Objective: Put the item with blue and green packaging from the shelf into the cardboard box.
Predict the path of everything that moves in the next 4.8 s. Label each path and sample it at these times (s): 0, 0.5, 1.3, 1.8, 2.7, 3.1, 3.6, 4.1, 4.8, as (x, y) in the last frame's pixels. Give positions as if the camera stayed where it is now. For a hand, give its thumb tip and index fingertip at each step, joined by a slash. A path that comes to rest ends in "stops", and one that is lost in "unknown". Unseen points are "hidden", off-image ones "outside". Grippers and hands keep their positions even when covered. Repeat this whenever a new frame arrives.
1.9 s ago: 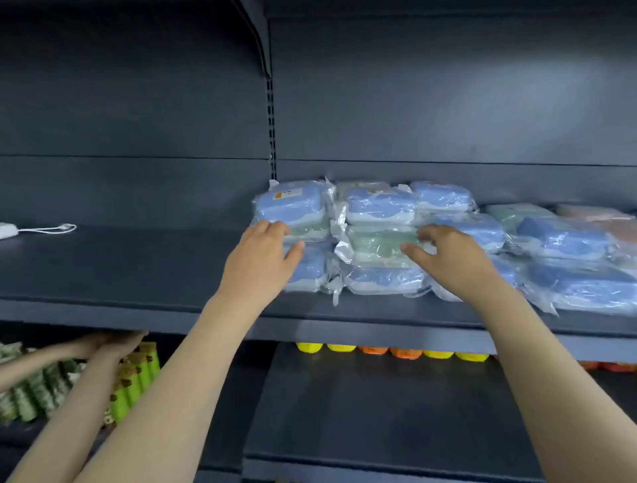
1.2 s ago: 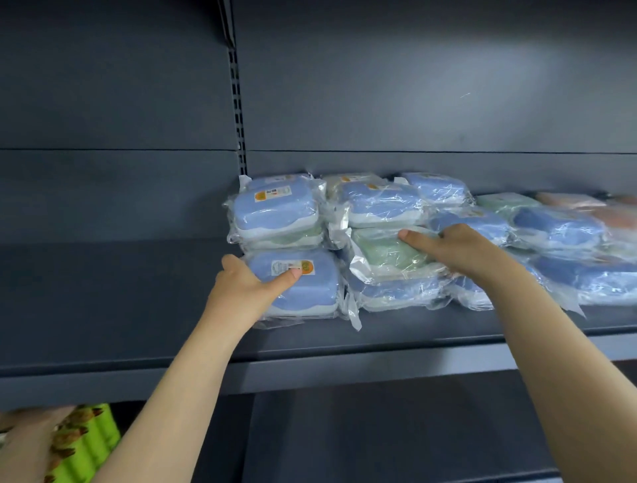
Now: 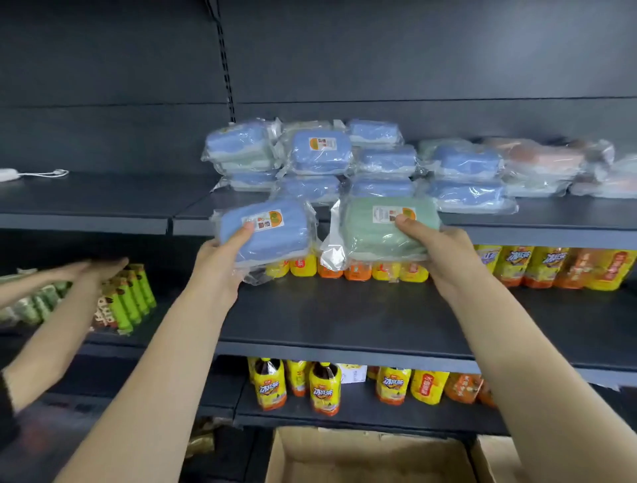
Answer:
wrapped blue soap box: (266, 232) (308, 386) (312, 474) stops
wrapped green soap box: (390, 228) (414, 381) outside outside outside stops
left hand: (254, 222)/(251, 229) (299, 382)/(288, 381) (313, 467)/(303, 480) (300, 471)/(293, 482) outside outside (329, 433)/(325, 423) (307, 293)/(303, 275) (274, 172)/(277, 160)
right hand: (393, 222)/(396, 225) (420, 372)/(434, 372) outside outside (427, 480)/outside outside (414, 455)/(421, 444) (413, 305)/(420, 279) (406, 227)/(414, 191)

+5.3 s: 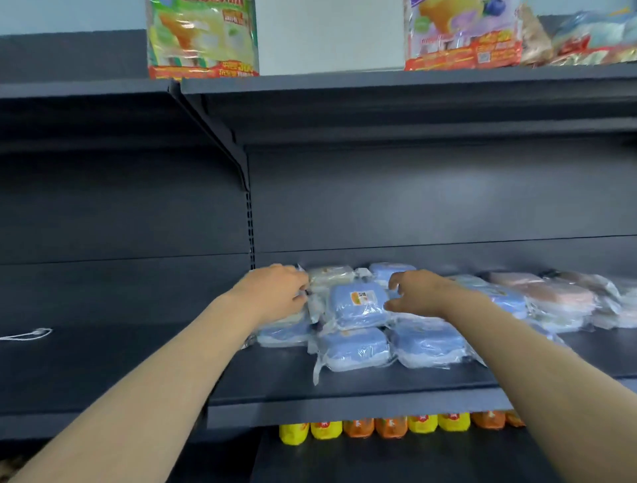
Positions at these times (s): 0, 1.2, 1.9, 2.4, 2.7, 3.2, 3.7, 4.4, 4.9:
wrapped blue soap box: hidden (273, 291) (296, 305) outside outside outside outside outside outside
wrapped blue soap box: (358, 303) (357, 296) (413, 323) outside outside outside outside outside outside
left hand: (306, 288)/(305, 283) (265, 280)/(253, 294) (286, 292)/(277, 304) outside outside outside outside outside outside
right hand: (383, 301)/(388, 285) (351, 287)/(387, 282) (407, 309)/(424, 307) outside outside outside outside outside outside

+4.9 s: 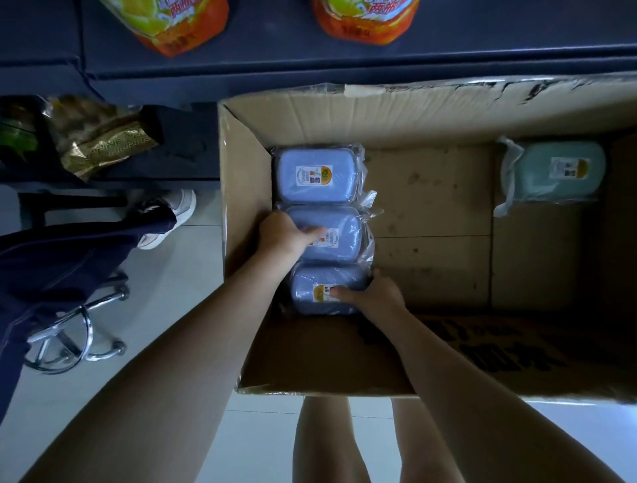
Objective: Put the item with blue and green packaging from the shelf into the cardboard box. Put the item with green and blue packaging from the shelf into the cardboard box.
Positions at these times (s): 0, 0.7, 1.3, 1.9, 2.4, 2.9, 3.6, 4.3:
wrapped blue soap box: (329, 290) (322, 294) (320, 299) stops
left hand: (323, 228)/(299, 237) (320, 227)/(293, 242) (315, 258)/(305, 236) unknown
right hand: (329, 289)/(358, 277) (343, 289)/(357, 277) (486, 312)/(502, 256) unknown

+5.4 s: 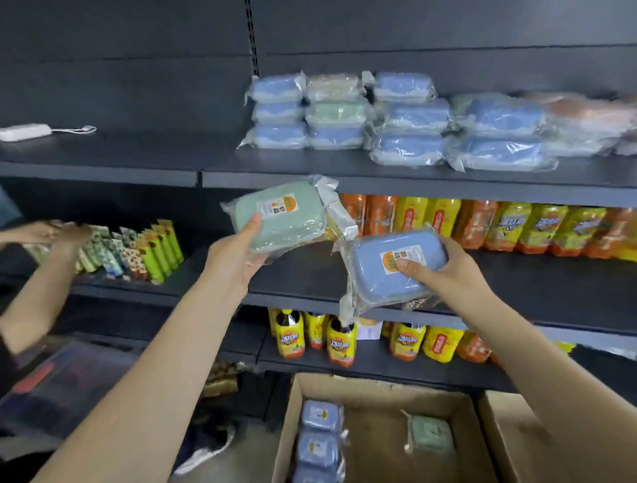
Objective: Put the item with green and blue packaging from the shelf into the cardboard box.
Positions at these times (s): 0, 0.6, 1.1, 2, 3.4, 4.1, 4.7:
wrapped green soap box: (280, 216) (315, 372) (325, 424) (344, 464) (426, 465) (438, 468) (440, 467)
wrapped blue soap box: (398, 266) (404, 425) (396, 435) (361, 425) stops
left hand: (262, 217)/(265, 226) (304, 373)/(304, 375) (321, 421)/(314, 426) (336, 462)/(334, 470) (419, 462)/(411, 466) (430, 469)/(421, 475) (380, 467)/(375, 464)
right hand: (394, 260)/(417, 237) (400, 420)/(422, 404) (390, 424)/(414, 432) (360, 423)/(373, 426) (437, 465)/(441, 468) (452, 473)/(462, 471) (447, 479)/(452, 478)

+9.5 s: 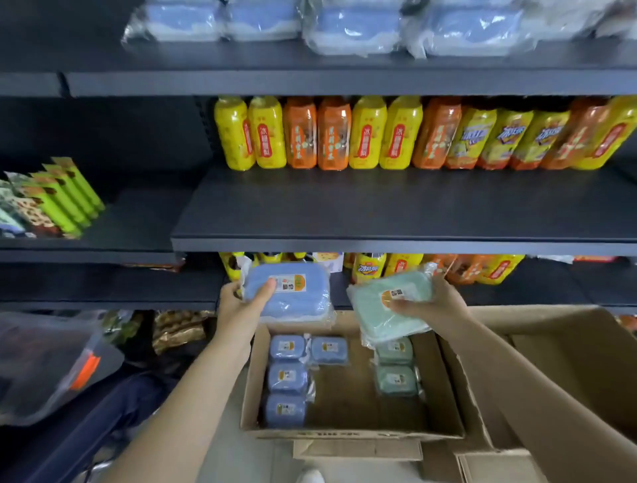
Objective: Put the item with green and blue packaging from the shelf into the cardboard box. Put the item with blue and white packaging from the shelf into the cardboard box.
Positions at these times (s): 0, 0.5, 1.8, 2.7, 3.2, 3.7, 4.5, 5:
wrapped blue soap box: (288, 291) (317, 358) (334, 382) (334, 386) (334, 386) hidden hidden hidden
wrapped green soap box: (394, 305) (400, 375) (401, 417) (399, 418) (399, 418) hidden hidden hidden
left hand: (274, 279)/(254, 281) (311, 346)/(296, 348) (329, 375)/(312, 376) (318, 374)/(312, 372) (309, 298)/(307, 292) (378, 115)/(365, 83) outside outside
right hand: (381, 303)/(404, 288) (388, 367)/(408, 373) (393, 413)/(418, 412) (399, 408)/(414, 403) (392, 311)/(391, 303) (515, 120)/(522, 86) outside outside

